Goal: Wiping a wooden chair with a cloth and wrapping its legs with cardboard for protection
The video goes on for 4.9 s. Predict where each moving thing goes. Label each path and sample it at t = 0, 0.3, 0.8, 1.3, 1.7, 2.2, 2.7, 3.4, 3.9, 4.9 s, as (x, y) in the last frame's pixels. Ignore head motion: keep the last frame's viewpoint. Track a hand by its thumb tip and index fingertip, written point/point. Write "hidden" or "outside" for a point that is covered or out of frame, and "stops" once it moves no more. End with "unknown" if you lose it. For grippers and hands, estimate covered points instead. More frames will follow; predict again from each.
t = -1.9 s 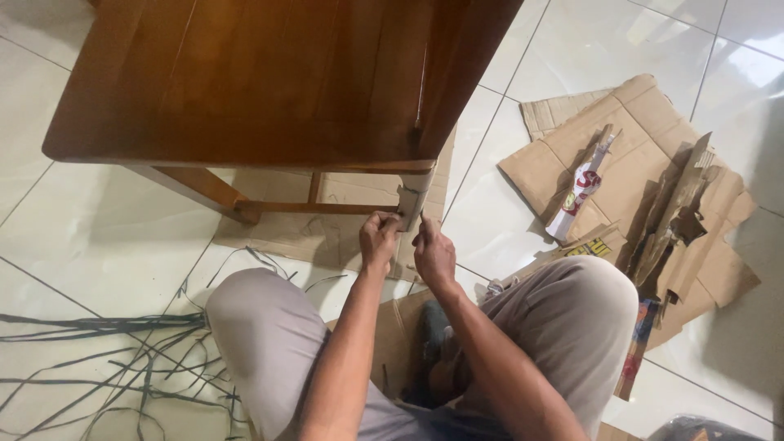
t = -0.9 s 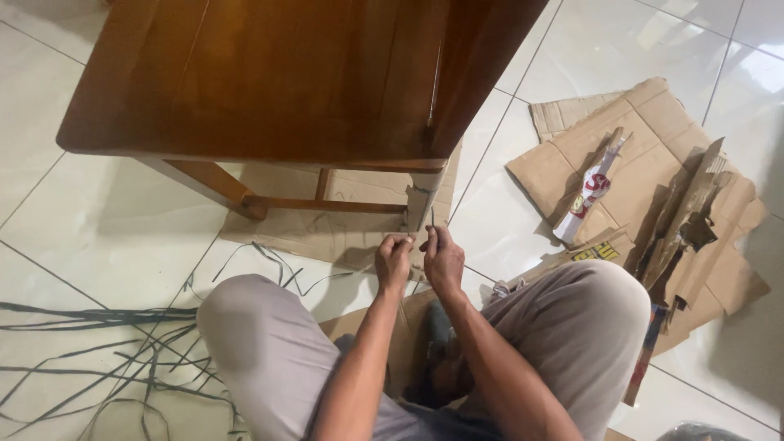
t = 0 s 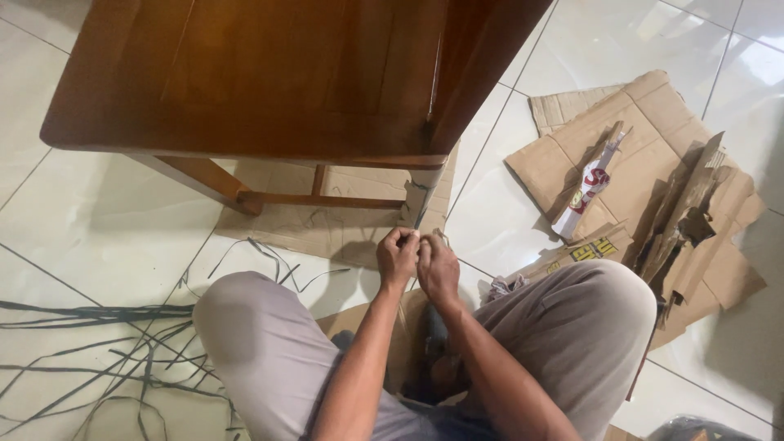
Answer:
black plastic tie string: (418, 234) (417, 231) (414, 228) (413, 226) (415, 229) (415, 226) (418, 219) stops
left hand: (415, 235)/(416, 236) (415, 236)/(419, 236) (408, 235)/(417, 232) (411, 226)/(412, 225) (412, 221)/(412, 223) (412, 218)/(412, 226) (413, 224)/(414, 228) (414, 215)/(416, 216) (413, 213)/(416, 215) (423, 222)/(418, 224)
right hand: (425, 243)/(420, 244) (422, 223)/(421, 221) (416, 227)/(418, 228) (414, 232)/(418, 234) (415, 238)/(418, 238) (414, 237)/(417, 226) (424, 225)/(420, 219) (423, 223)/(420, 222) (424, 222)/(422, 217) (433, 219)/(435, 222)

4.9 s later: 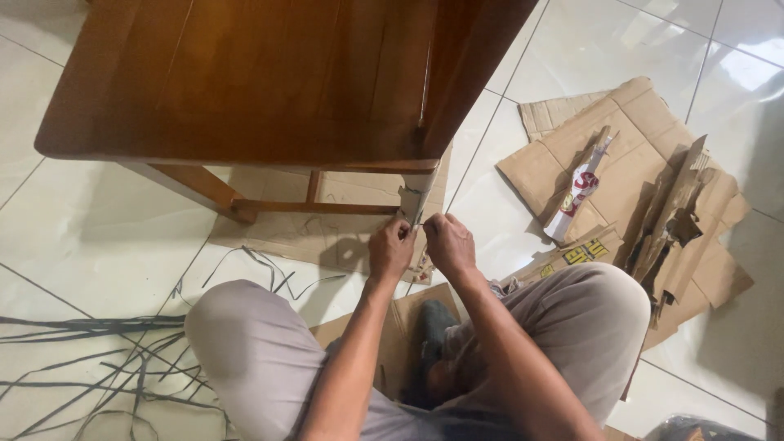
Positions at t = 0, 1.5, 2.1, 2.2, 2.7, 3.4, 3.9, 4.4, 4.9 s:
right hand: (426, 227)/(428, 230) (422, 233)/(417, 237) (429, 211)/(425, 209) (427, 213)/(423, 210) (422, 215)/(419, 212) stops

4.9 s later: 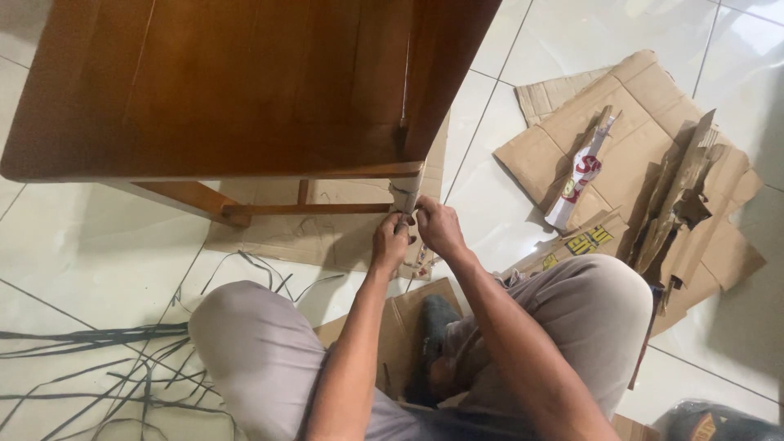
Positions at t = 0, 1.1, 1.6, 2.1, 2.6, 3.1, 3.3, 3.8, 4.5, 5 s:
right hand: (419, 211)/(412, 210) (421, 219)/(419, 214) (406, 233)/(407, 234) (413, 222)/(419, 220) (418, 225)/(414, 218) (417, 225)/(409, 217) (414, 225)/(411, 220) (414, 222)/(413, 220) (416, 224)/(412, 224) (419, 216)/(425, 212)

